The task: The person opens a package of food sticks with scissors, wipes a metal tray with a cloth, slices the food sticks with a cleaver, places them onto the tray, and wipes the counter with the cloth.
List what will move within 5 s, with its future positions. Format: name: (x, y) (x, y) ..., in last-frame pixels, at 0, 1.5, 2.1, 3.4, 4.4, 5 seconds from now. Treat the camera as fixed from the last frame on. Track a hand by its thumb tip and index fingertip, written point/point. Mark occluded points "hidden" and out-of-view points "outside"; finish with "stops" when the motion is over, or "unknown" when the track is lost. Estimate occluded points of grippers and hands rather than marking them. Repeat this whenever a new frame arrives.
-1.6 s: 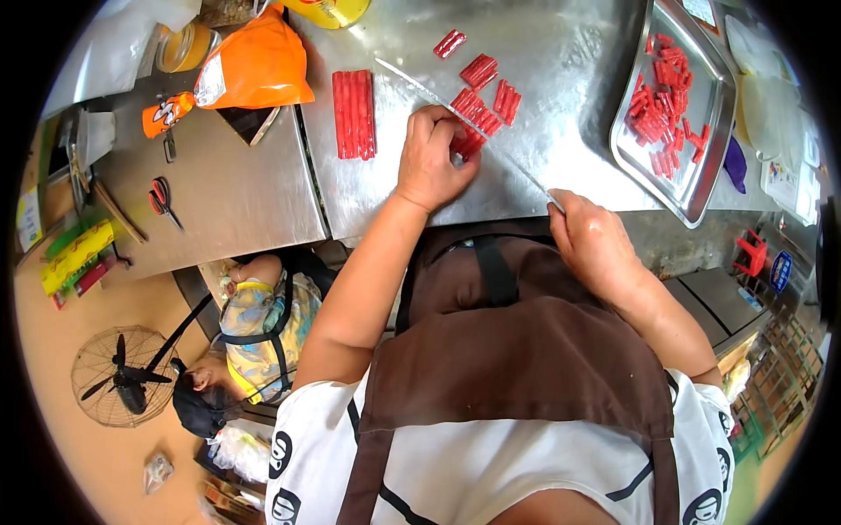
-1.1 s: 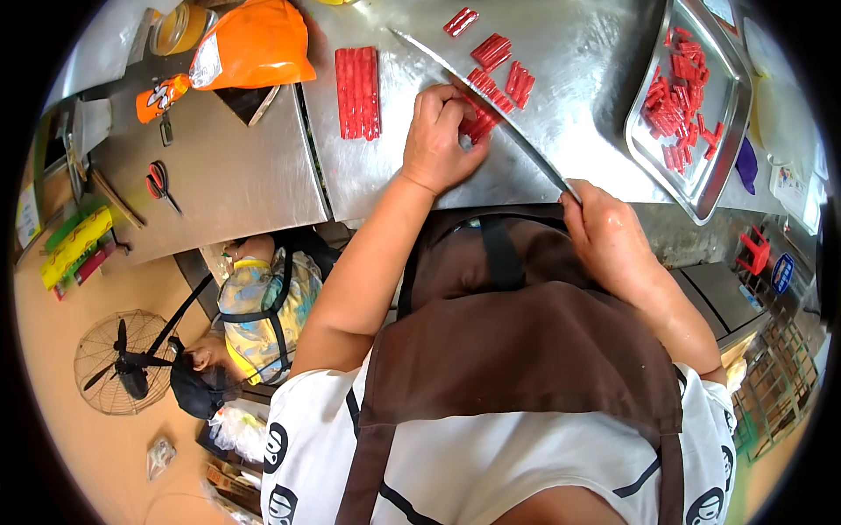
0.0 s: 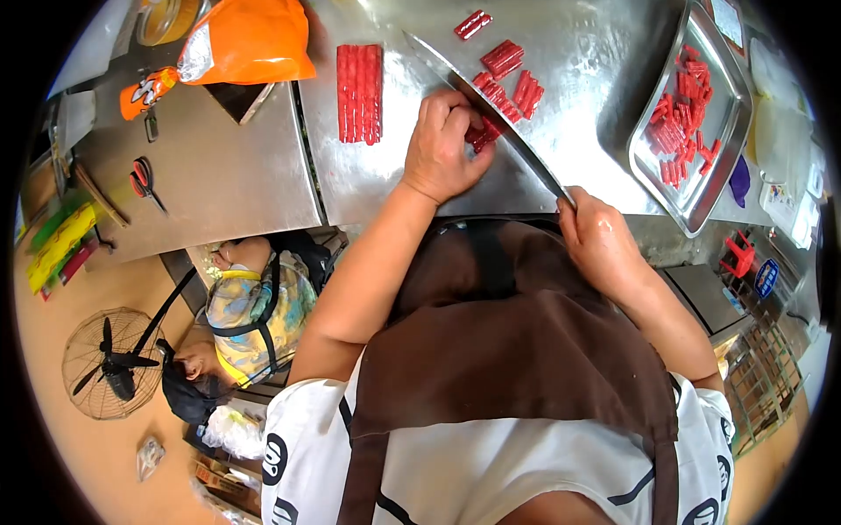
steel cleaver: (486, 105) (539, 84) (747, 202) (448, 138) (455, 134) (455, 130)
bunch of red food sticks: (490, 108) (540, 54) (717, 117) hidden hidden hidden
bunch of red food sticks: (359, 93) (359, 93) (359, 93) (447, 120) stops
left hand: (486, 142)/(476, 126) (564, 100)/(561, 39) (717, 165)/(739, 142) (453, 158)/(444, 137) (457, 142)/(454, 111) (456, 141)/(452, 107)
right hand: (559, 204)/(567, 205) (552, 166)/(555, 185) (712, 247)/(702, 256) (563, 219)/(566, 203) (577, 206)/(584, 199) (577, 197)/(588, 197)

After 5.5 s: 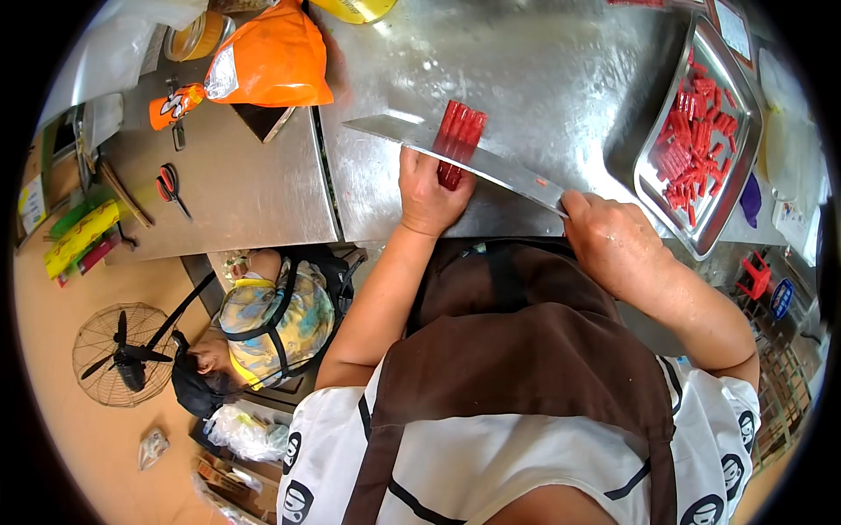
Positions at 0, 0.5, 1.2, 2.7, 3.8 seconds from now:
steel cleaver: (455, 154) (484, 151) (411, 112) (406, 147) (391, 131)
left hand: (463, 166)/(457, 132) (464, 164)/(450, 154) (463, 166)/(450, 154) (453, 186)/(438, 179) (459, 185)/(443, 179)
right hand: (574, 219)/(581, 219) (568, 214)/(578, 212) (511, 175)/(528, 177) (516, 223)/(531, 223) (487, 200)/(498, 202)

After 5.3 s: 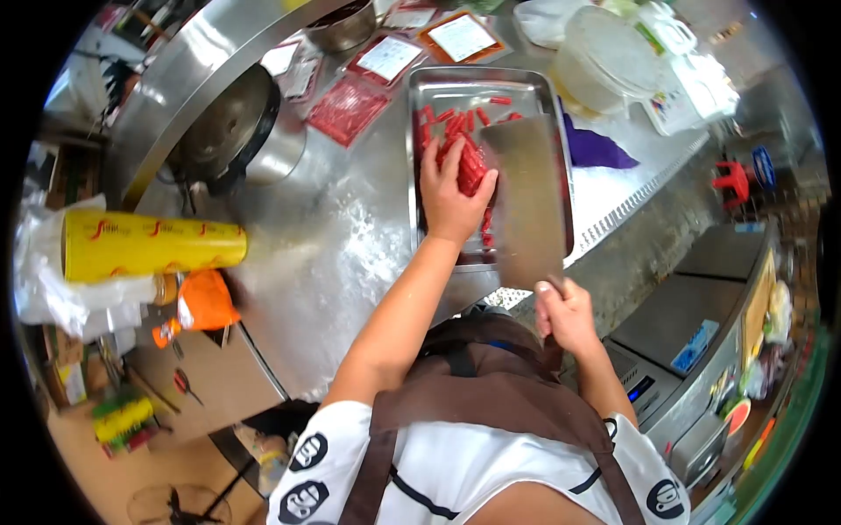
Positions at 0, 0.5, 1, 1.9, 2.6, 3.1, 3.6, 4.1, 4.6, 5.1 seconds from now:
steel cleaver: (528, 201) (472, 177) (278, 352) (210, 424) (484, 239) (668, 356) (658, 362) (352, 311) (242, 392) (275, 328)
left hand: (490, 179)/(464, 143) (395, 281)/(374, 261) (296, 394)/(276, 392) (241, 419)/(241, 413) (461, 319)/(481, 288) (598, 344)/(595, 344) (600, 382)/(606, 354) (381, 387)/(364, 366) (294, 442)/(283, 436) (309, 407)/(298, 399)
right hand: (539, 285)/(540, 300) (532, 255)/(531, 257) (358, 350)/(319, 337) (259, 426)/(231, 417) (461, 327)/(502, 299) (601, 347)/(626, 359) (602, 394)/(625, 379) (485, 355)/(489, 322) (524, 196)/(549, 165) (591, 149)/(595, 130)

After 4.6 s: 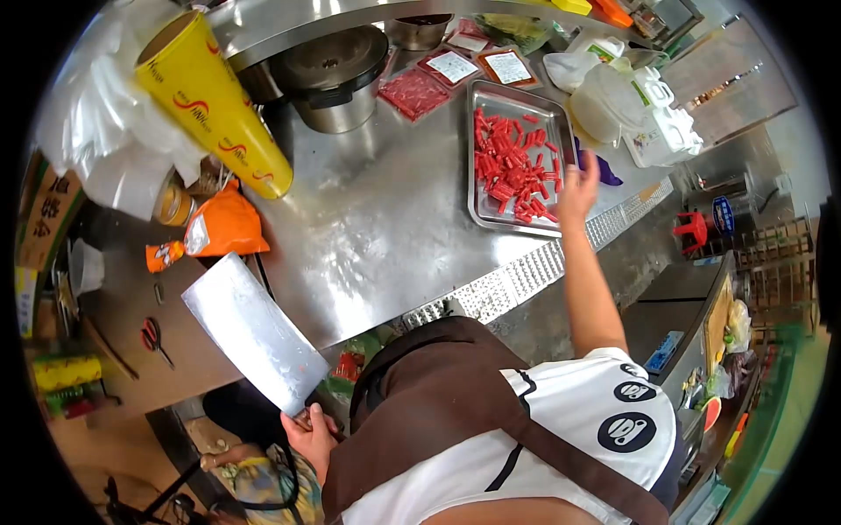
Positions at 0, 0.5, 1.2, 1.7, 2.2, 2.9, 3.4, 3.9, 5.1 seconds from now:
steel cleaver: (255, 333) (325, 254) (294, 267) (288, 272) (274, 268) (290, 273) (300, 238) (336, 242) (255, 306)
purple cloth: (601, 168) (586, 160) (379, 207) (415, 234) (381, 291) (382, 279) (333, 257) (339, 192) (403, 215)
left hand: (313, 402)/(296, 395) (352, 345)/(337, 337) (336, 346)/(323, 339) (331, 346)/(318, 339) (325, 345)/(314, 341) (340, 348)/(324, 340) (352, 320)/(337, 312) (383, 327)/(368, 318) (310, 367)/(318, 375)
right hand: (568, 167)/(584, 150) (589, 167)/(593, 154) (370, 200)/(368, 175) (415, 246)/(402, 215) (394, 274)/(383, 259) (362, 285)/(336, 262) (337, 287)/(344, 233) (330, 183)/(335, 182) (399, 204)/(404, 179)

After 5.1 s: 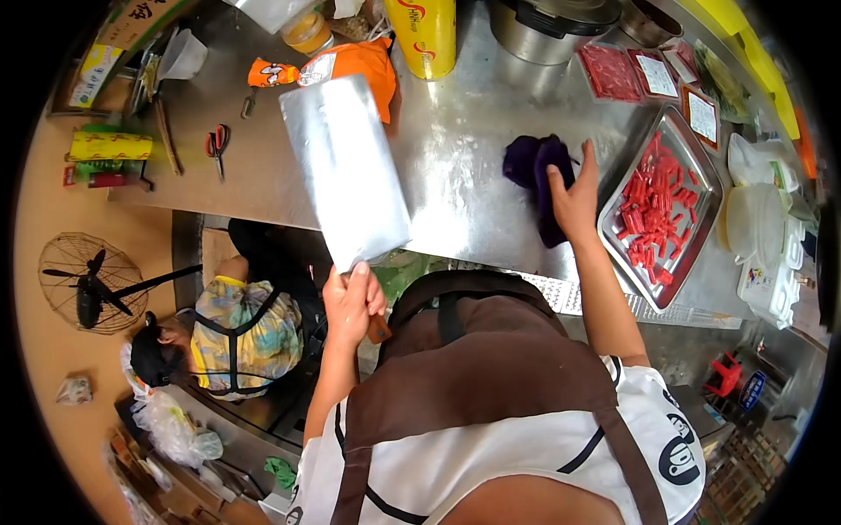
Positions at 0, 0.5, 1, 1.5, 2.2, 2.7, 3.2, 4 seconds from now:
steel cleaver: (344, 171) (332, 193) (343, 168) (369, 156) (339, 182) (340, 198) (322, 220) (320, 225)
purple cloth: (541, 177) (426, 210) (450, 125) (565, 189) (566, 118) (546, 98) (448, 187) (441, 177)
left hand: (363, 261)/(365, 274) (351, 279)/(353, 282) (352, 264)/(354, 261) (362, 247)/(363, 241) (351, 270)/(349, 262) (371, 288)/(369, 281) (367, 305)/(365, 301) (357, 301)/(355, 295)
right hand: (545, 165)/(563, 145) (421, 224)/(401, 196) (456, 152)/(453, 121) (556, 187)/(584, 165) (553, 121)/(574, 95) (537, 112)/(541, 80) (454, 154)/(450, 131) (438, 199)/(425, 163)

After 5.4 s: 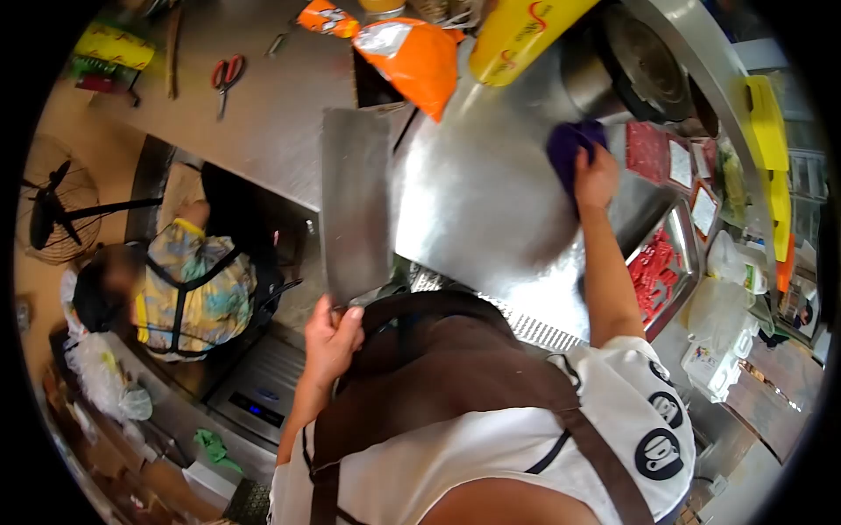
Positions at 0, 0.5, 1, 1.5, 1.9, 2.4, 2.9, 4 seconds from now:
steel cleaver: (356, 203) (388, 177) (456, 211) (500, 211) (427, 246) (272, 344) (250, 375) (300, 479)
purple cloth: (577, 157) (548, 280) (583, 260) (571, 330) (525, 305) (345, 369) (165, 284) (224, 354)
left hand: (356, 307)/(351, 299) (369, 279)/(369, 270) (421, 301)/(420, 290) (472, 289)/(464, 280) (437, 332)/(428, 319) (330, 397)/(328, 394) (303, 416)/(301, 410) (349, 484)/(353, 481)
right hand: (581, 148)/(594, 144) (538, 279)/(552, 270) (546, 236)/(563, 225) (564, 328)/(583, 316) (541, 254)/(530, 241) (387, 234)/(381, 209) (240, 164)/(241, 106) (350, 421)/(353, 416)

